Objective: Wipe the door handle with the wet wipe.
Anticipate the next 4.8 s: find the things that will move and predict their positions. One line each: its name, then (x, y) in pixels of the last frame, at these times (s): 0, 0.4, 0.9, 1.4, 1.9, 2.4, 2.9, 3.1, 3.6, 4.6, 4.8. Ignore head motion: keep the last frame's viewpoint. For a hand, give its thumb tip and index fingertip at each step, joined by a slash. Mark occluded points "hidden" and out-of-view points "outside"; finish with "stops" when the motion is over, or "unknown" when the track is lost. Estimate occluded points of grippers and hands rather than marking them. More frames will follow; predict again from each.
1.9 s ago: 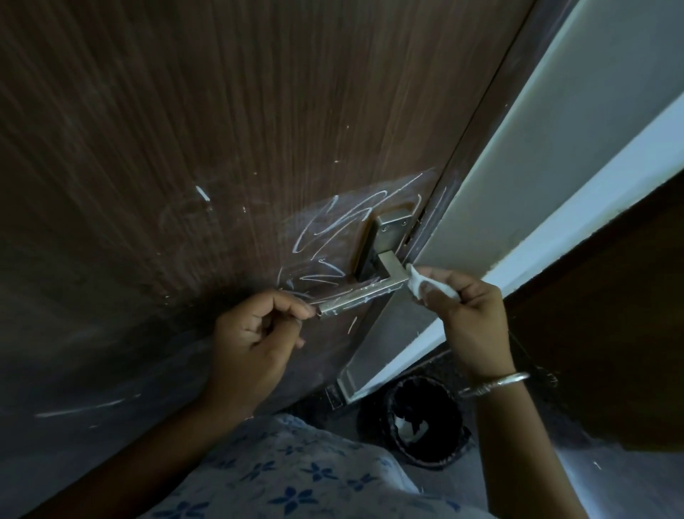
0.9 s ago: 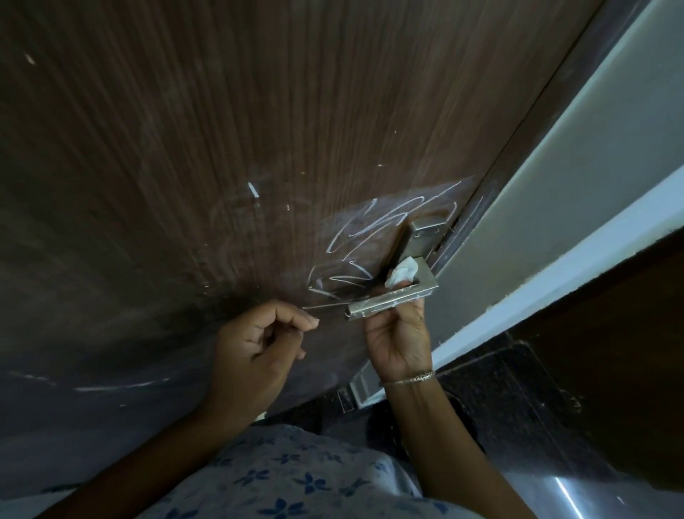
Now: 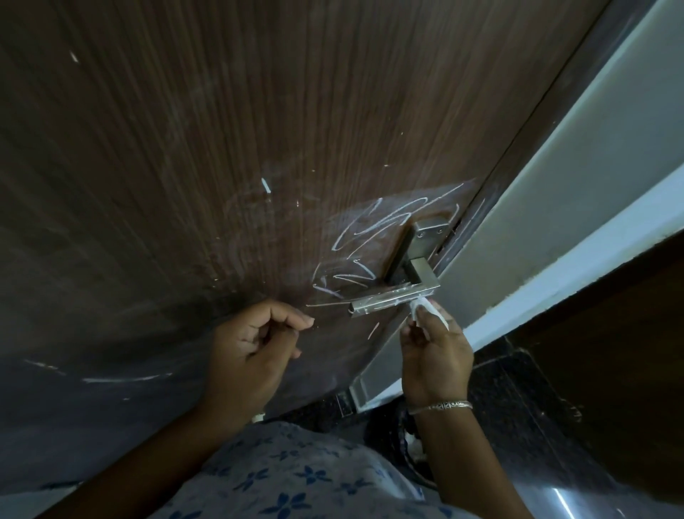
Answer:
white wet wipe: (425, 309) (419, 317) (421, 315) (395, 323) (381, 328) (356, 333) (324, 330) (331, 339) (345, 333) (355, 335) (354, 338)
left hand: (290, 324)/(309, 325) (297, 324)/(310, 328) (290, 327)/(307, 330) (320, 343)/(322, 305) (324, 343)/(326, 305) (323, 342)/(329, 307) (330, 332)/(324, 309) (335, 330)/(336, 316) (344, 314)/(344, 295) (350, 316)/(349, 299) (349, 318)/(348, 300)
right hand: (414, 307)/(420, 298) (412, 306)/(412, 290) (415, 307)/(414, 294) (390, 317)/(384, 303) (376, 322)/(367, 306) (356, 327)/(342, 312) (322, 339)/(309, 324) (327, 340)/(322, 333) (349, 348)/(354, 342) (355, 349)/(351, 340) (354, 350)/(351, 341)

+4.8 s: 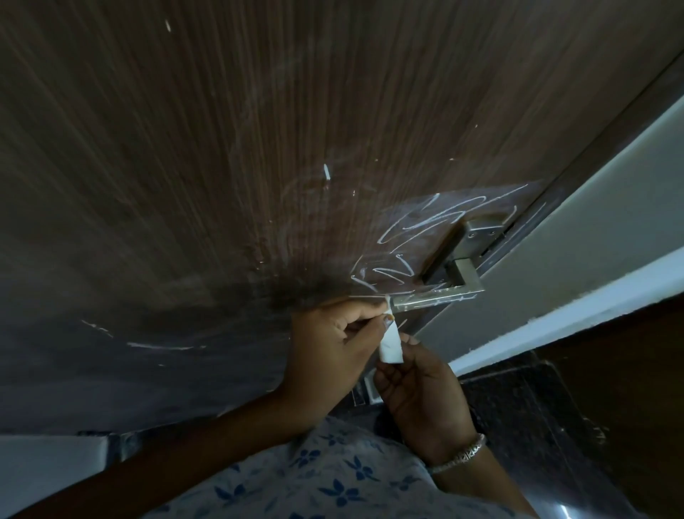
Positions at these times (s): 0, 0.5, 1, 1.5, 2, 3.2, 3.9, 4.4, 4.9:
white wet wipe: (391, 335) (388, 332) (430, 341) (463, 271) (458, 286) (413, 297) (382, 313) (426, 358) (396, 323)
right hand: (387, 346)/(383, 336) (379, 341)/(366, 319) (434, 344)/(418, 331) (491, 291)/(477, 265) (480, 290)/(456, 276) (444, 307)/(428, 285) (404, 320)/(397, 300) (417, 348)/(407, 332) (404, 326)/(405, 317)

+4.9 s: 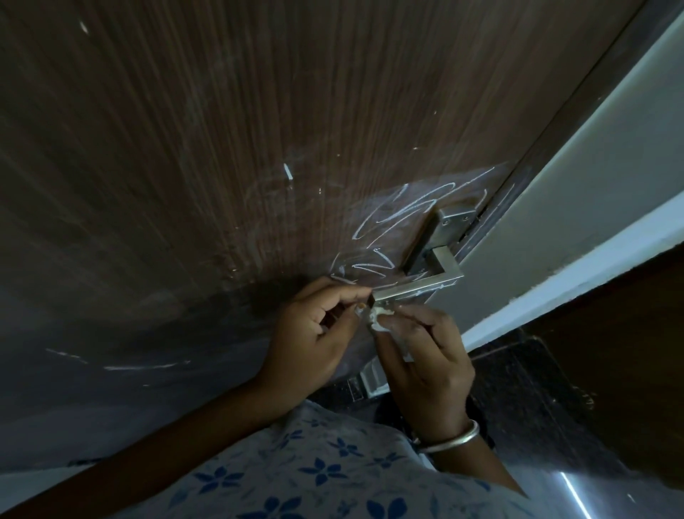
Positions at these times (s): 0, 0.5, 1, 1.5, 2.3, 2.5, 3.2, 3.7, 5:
white wet wipe: (379, 317) (383, 309) (380, 311) (400, 306) (413, 304) (419, 297) (431, 292) (433, 299) (468, 277)
right hand: (388, 320)/(387, 310) (393, 309)/(390, 304) (389, 315)/(386, 306) (409, 309)/(405, 301) (422, 306)/(419, 300) (427, 300)/(427, 297) (438, 297)/(440, 304) (440, 305)/(442, 311) (474, 281)/(477, 269)

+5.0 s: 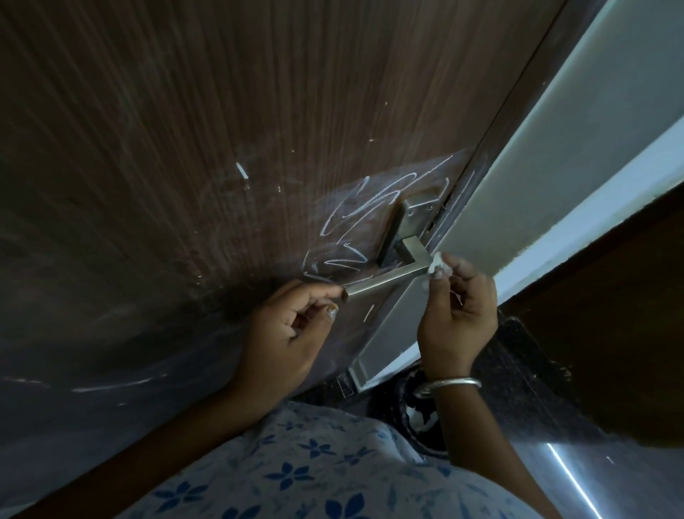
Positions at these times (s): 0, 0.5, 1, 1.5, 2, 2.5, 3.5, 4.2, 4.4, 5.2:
white wet wipe: (438, 264) (431, 274) (441, 272) (446, 258) (451, 242) (423, 198) (320, 202) (447, 205) (418, 209) (383, 264)
left hand: (331, 306)/(343, 288) (329, 306)/(341, 290) (334, 303)/(345, 290) (336, 307)/(347, 289) (331, 300)/(343, 278) (334, 304)/(346, 283) (310, 274)/(320, 249) (336, 283)/(345, 251) (337, 283)/(350, 253) (352, 301)/(347, 264)
right hand: (444, 268)/(446, 256) (428, 275)/(433, 265) (436, 280)/(452, 273) (375, 291)/(391, 289) (451, 248)/(468, 231) (443, 208)/(435, 192) (327, 221)/(328, 190) (449, 212)/(455, 191) (433, 217)/(428, 204) (371, 259)/(367, 252)

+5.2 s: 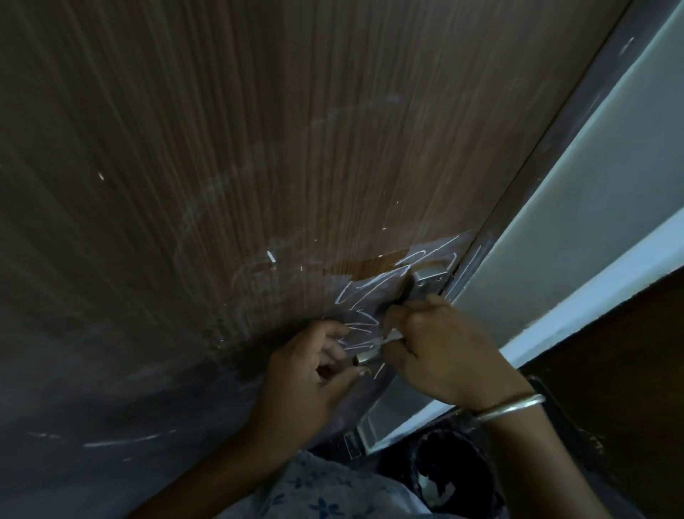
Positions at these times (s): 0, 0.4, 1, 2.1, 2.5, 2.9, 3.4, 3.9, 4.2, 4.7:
white wet wipe: (393, 335) (389, 340) (382, 347) hidden hidden (352, 341) (310, 282) (364, 244) (372, 233) (451, 234)
left hand: (362, 370)/(359, 335) (355, 369)/(353, 344) (358, 371)/(350, 338) (358, 375)/(340, 341) (329, 359)/(318, 333) (335, 354)/(327, 330) (323, 338)/(300, 284) (311, 339)/(275, 265) (323, 336)/(289, 262) (349, 345)/(323, 267)
right hand: (382, 331)/(378, 321) (345, 370)/(357, 351) (373, 371)/(385, 353) (372, 335)/(378, 342) (382, 323)/(386, 327) (365, 330)/(355, 329) (315, 307)/(310, 284) (350, 269)/(356, 244) (346, 286)/(366, 236) (402, 287)/(442, 235)

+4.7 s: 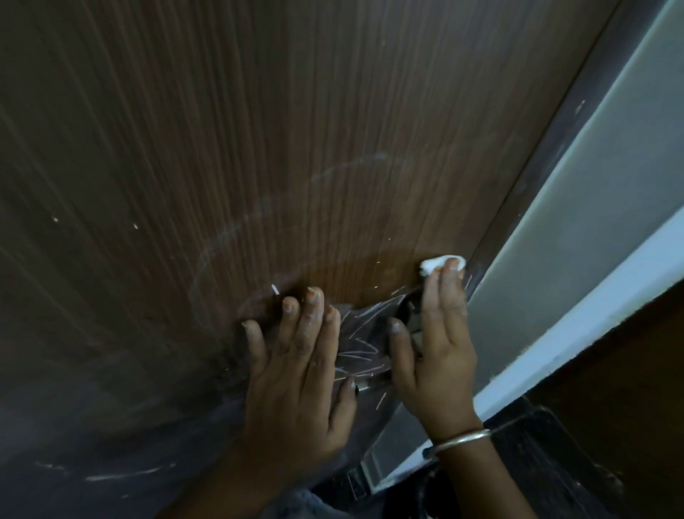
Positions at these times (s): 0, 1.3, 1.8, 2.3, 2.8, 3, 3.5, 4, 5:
white wet wipe: (441, 265) (479, 267) (464, 296) (462, 301) (441, 340) (441, 326) (435, 339) (379, 305) (332, 312)
left hand: (349, 372)/(323, 298) (382, 396)/(378, 326) (386, 401)/(382, 332) (378, 412)/(380, 347) (377, 417)/(383, 347) (374, 419)/(379, 351) (363, 425)/(361, 358) (330, 406)/(323, 341) (317, 393)/(302, 336)
right hand: (398, 316)/(434, 267) (440, 307)/(481, 263) (452, 331)/(466, 292) (467, 332)/(462, 300) (454, 359)/(431, 335) (460, 355)/(439, 322) (417, 350)/(429, 340) (388, 319)/(389, 311) (341, 312)/(339, 313)

